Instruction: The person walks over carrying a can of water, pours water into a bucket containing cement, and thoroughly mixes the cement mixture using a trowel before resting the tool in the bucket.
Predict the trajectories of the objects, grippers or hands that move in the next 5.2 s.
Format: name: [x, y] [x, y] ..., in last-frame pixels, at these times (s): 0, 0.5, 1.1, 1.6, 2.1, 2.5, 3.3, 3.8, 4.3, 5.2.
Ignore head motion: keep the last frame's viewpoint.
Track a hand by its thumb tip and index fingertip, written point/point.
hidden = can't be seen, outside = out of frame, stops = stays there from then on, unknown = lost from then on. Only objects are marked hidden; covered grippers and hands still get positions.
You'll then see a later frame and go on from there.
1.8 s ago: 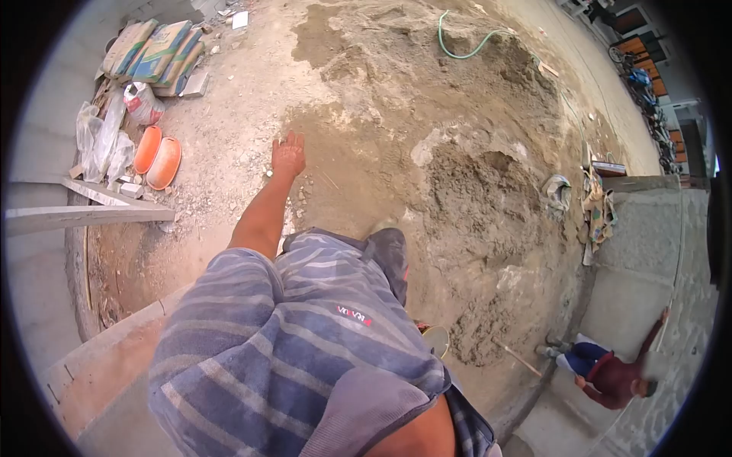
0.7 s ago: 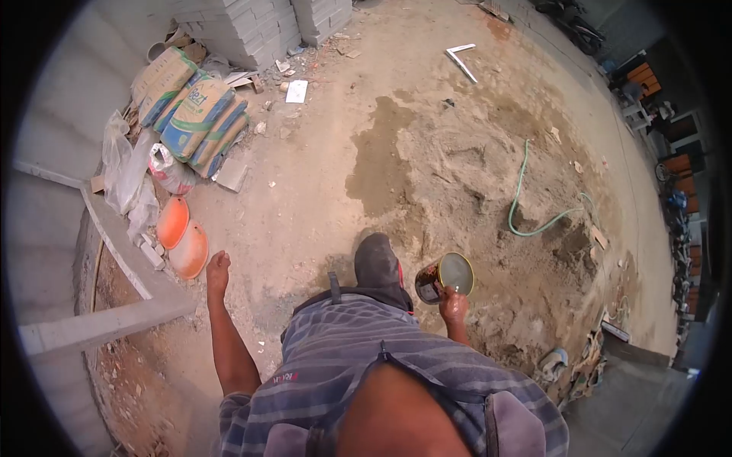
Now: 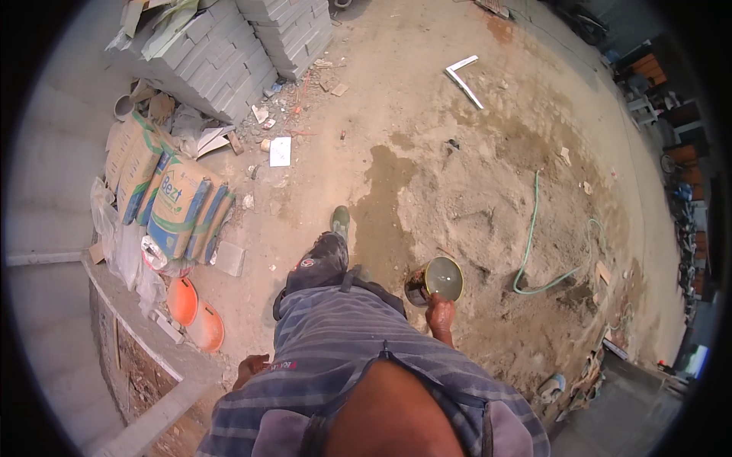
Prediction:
yellow-rimmed tin can: [436, 281] [437, 170] [452, 68] [463, 16] outside outside outside outside outside outside
left hand: [257, 352]/[261, 351] [262, 114]/[260, 117] [318, 104]/[314, 110] outside outside outside outside outside outside outside
right hand: [433, 301]/[432, 303] [433, 182]/[434, 184] [448, 73]/[451, 74] [462, 19]/[461, 19] outside outside outside outside outside outside

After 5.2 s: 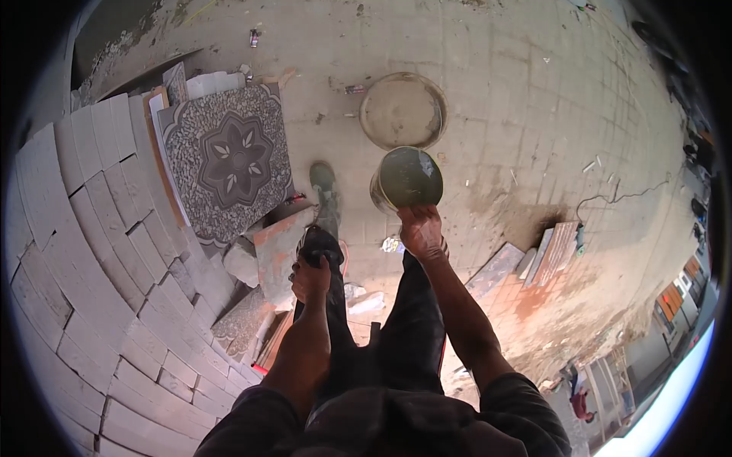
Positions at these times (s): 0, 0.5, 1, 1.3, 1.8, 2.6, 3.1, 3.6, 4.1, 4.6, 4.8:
yellow-rimmed tin can: [407, 181] [409, 181] [405, 176] [403, 174] [402, 176] [378, 175] [296, 136] [294, 138] [296, 147] stops
left hand: [323, 259]/[299, 257] [317, 262]/[298, 262] [317, 260]/[298, 260] [316, 259]/[299, 262] [316, 259]/[300, 262] [308, 259]/[295, 264] [292, 261]/[289, 269] [281, 261]/[274, 261] [275, 257]/[265, 257] [282, 255]/[273, 254] [290, 259]/[283, 259]
right hand: [405, 217]/[400, 206] [401, 211]/[398, 201] [397, 204]/[394, 193] [395, 201]/[393, 189] [394, 202]/[390, 186] [374, 204]/[367, 198] [297, 158]/[292, 154] [285, 158]/[292, 156] [147, 153]/[150, 150] [169, 145]/[171, 141] [142, 166]/[143, 164]

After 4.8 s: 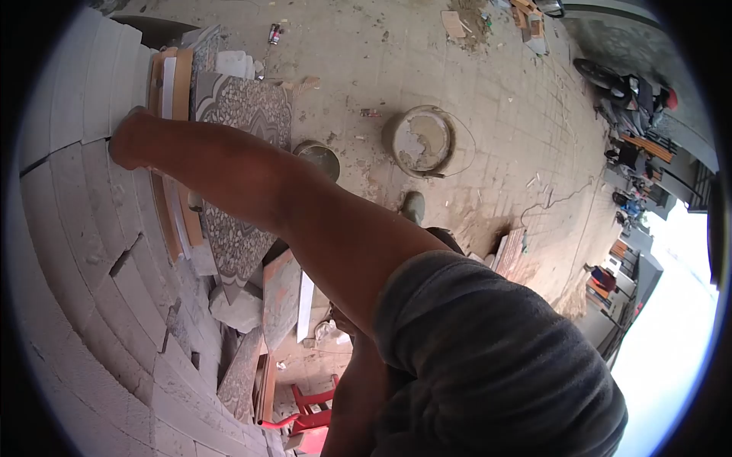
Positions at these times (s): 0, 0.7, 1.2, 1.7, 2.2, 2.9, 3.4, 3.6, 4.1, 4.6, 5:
wooden-handled trowel: hidden [511, 148] [517, 183] [453, 151] [448, 161] [427, 152] [434, 138] [426, 146] [439, 130] [456, 139] [466, 164]
left hand: [355, 285]/[336, 289] [385, 278]/[366, 289] [410, 265]/[400, 257] [381, 162]/[378, 161] [392, 149]/[395, 152] stops
right hand: [140, 158]/[138, 155] [515, 154]/[523, 143] [519, 192]/[526, 187] [452, 148]/[456, 142] [447, 150]/[451, 155] [425, 150]/[428, 154] [433, 132]/[435, 136] [419, 146]/[423, 149] [437, 125]/[439, 128] [459, 132]/[460, 136] [466, 158]/[468, 161]

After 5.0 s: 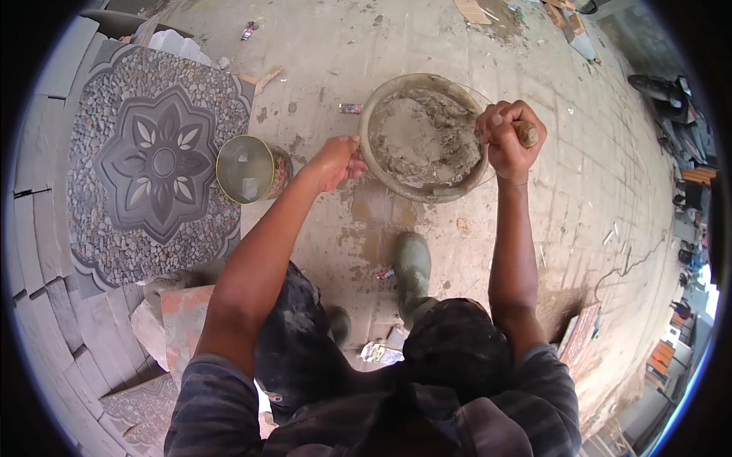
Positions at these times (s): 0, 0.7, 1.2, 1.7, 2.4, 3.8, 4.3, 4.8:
yellow-rimmed tin can: [252, 169] [252, 169] [254, 170] [255, 169] [321, 140] [333, 146] [262, 165] [264, 170]
wooden-handled trowel: [489, 133] [466, 119] [479, 121] [482, 119] [474, 113] [479, 114] [514, 100] [430, 110]
left hand: [358, 138]/[366, 148] [354, 133]/[354, 145] [247, 180]/[225, 182] [255, 206]/[251, 201] [280, 186]/[287, 182] [306, 192]/[311, 187] [263, 206]/[259, 204] [272, 199]/[267, 191]
right hand: [487, 115]/[493, 123] [468, 99]/[471, 105] [470, 97]/[475, 106] [471, 99]/[477, 109] [469, 97]/[471, 107] [468, 100]/[473, 113] [518, 77]/[517, 95] [419, 103]/[426, 103]

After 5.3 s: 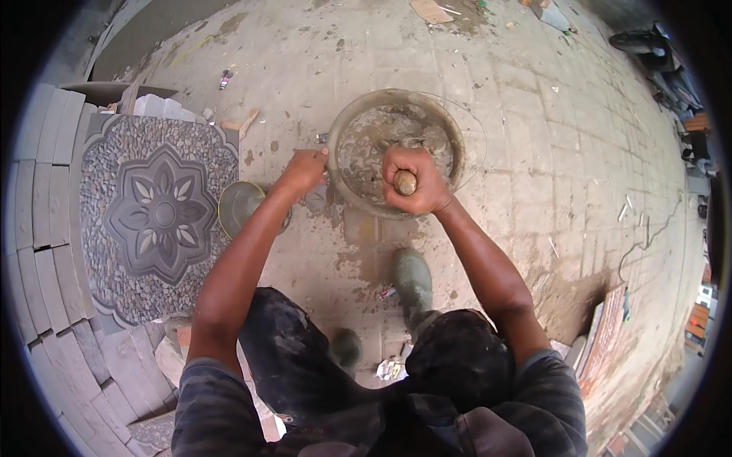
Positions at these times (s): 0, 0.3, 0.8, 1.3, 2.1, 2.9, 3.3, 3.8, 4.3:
wooden-handled trowel: [400, 163] [409, 101] [399, 149] [388, 150] [381, 93] [354, 89] [374, 75] [376, 114] [405, 119]
cement bucket with wire handle: [396, 153] [392, 152] [393, 151] [391, 151] [388, 145] [376, 145] [371, 145] [372, 151] [374, 177]
left hand: [329, 148]/[328, 164] [330, 162]/[333, 173] [331, 161]/[335, 172] [332, 160]/[336, 170] [324, 131]/[332, 142] [316, 145]/[322, 154] [303, 148]/[319, 166] [309, 160]/[321, 171] [310, 158]/[316, 175]
right hand: [390, 178]/[400, 176] [408, 92]/[417, 98] [384, 159]/[394, 157] [369, 150]/[376, 149] [366, 84]/[378, 88] [333, 66]/[347, 75] [371, 32]/[383, 44] [368, 112]/[376, 117] [403, 102]/[411, 116]

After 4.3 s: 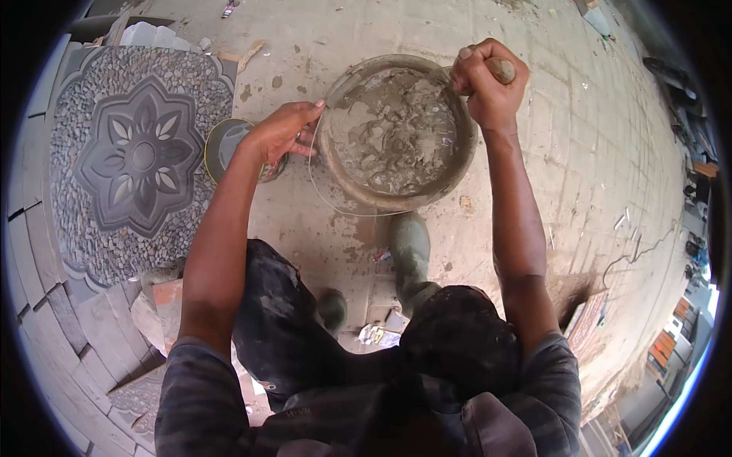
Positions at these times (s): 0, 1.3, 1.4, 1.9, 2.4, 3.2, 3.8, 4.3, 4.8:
wooden-handled trowel: [460, 77] [460, 139] [461, 120] [444, 139] [423, 97] [421, 89] [468, 150] [443, 118] [435, 118]
left hand: [324, 99]/[326, 120] [340, 91]/[337, 109] [340, 91]/[337, 110] [339, 89]/[331, 112] [341, 90]/[333, 112] [343, 90]/[335, 112] [350, 88]/[335, 111] [350, 86]/[331, 111] [350, 86]/[336, 108]
right hand: [462, 58]/[468, 75] [477, 122]/[481, 137] [483, 105]/[485, 118] [450, 126]/[456, 139] [424, 79]/[431, 92] [419, 68]/[425, 80] [495, 154]/[501, 172] [450, 109]/[454, 119] [437, 107]/[443, 119]

